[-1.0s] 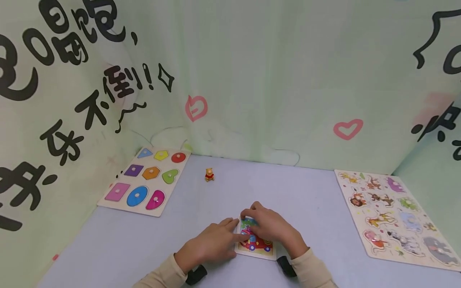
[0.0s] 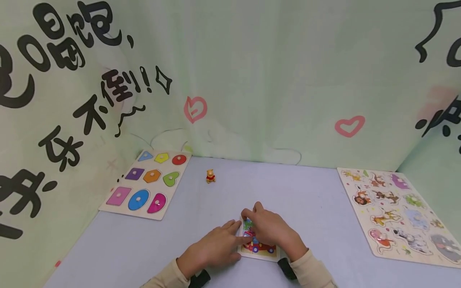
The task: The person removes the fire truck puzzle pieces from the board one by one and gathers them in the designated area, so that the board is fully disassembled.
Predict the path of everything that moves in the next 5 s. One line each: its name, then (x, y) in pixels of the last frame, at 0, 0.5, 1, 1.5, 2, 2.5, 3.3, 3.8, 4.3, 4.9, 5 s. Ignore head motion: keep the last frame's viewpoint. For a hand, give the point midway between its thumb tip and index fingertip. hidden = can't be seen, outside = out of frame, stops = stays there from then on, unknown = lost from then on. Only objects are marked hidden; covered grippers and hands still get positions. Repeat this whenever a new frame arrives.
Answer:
blue corner puzzle piece with green leaves: (248, 225) (248, 222) (249, 221) (272, 209) (286, 210) stops
right hand: (254, 224) (254, 222) (254, 222) (276, 209) (291, 210) (288, 209) (288, 208) (260, 220) (259, 227) stops

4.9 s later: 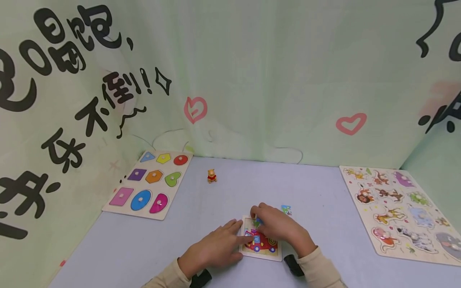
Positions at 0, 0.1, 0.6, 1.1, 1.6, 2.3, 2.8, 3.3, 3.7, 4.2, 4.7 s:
blue puzzle piece with leaves and ladder: (258, 222) (258, 222) (259, 221) (262, 215) (303, 201) (299, 209) stops
right hand: (260, 223) (261, 224) (261, 223) (265, 217) (305, 202) (303, 207) (303, 208) (301, 208) (276, 210) (269, 231) (273, 227)

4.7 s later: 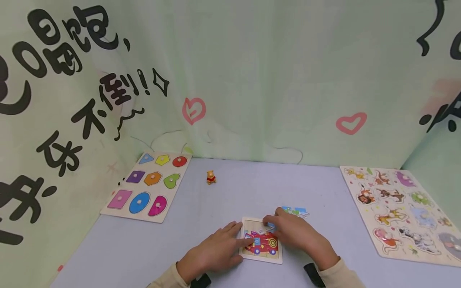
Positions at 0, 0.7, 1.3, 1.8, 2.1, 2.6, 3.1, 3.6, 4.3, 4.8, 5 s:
blue corner puzzle piece with ladder tip: (272, 226) (270, 228) (271, 226) (270, 227) (271, 227) (271, 224) (313, 209) (316, 213) stops
right hand: (274, 229) (272, 230) (274, 229) (273, 230) (272, 234) (273, 226) (313, 210) (319, 213) (318, 211) (285, 211) (264, 226)

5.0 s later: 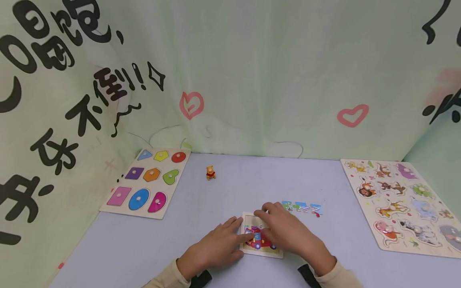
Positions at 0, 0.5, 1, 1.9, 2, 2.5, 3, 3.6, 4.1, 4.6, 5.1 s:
puzzle piece with truck windshield: (249, 230) (249, 230) (250, 233) (266, 217) (275, 215) (286, 216) stops
right hand: (265, 221) (259, 233) (259, 230) (273, 217) (282, 215) (292, 215) (295, 214) (294, 215) (292, 216) (292, 216) (266, 229)

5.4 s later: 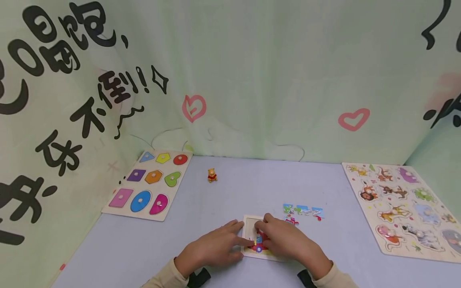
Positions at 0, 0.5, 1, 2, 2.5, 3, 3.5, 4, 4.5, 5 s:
red puzzle piece with blue window: (260, 237) (260, 236) (259, 232) (295, 216) (303, 220) stops
right hand: (265, 236) (264, 234) (263, 232) (296, 214) (307, 217) (307, 219) (305, 218) (306, 218) (305, 219) (289, 219)

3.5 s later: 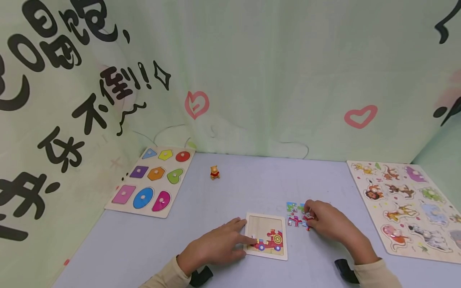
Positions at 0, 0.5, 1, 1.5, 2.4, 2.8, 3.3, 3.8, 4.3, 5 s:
red puzzle piece with yellow hose: (276, 237) (276, 237) (276, 237) (276, 237) (276, 237) (275, 236) (283, 227) (326, 219) stops
right hand: (309, 217) (309, 217) (309, 218) (292, 218) (277, 235) (278, 234) (288, 223) (331, 218) (324, 217) (327, 219)

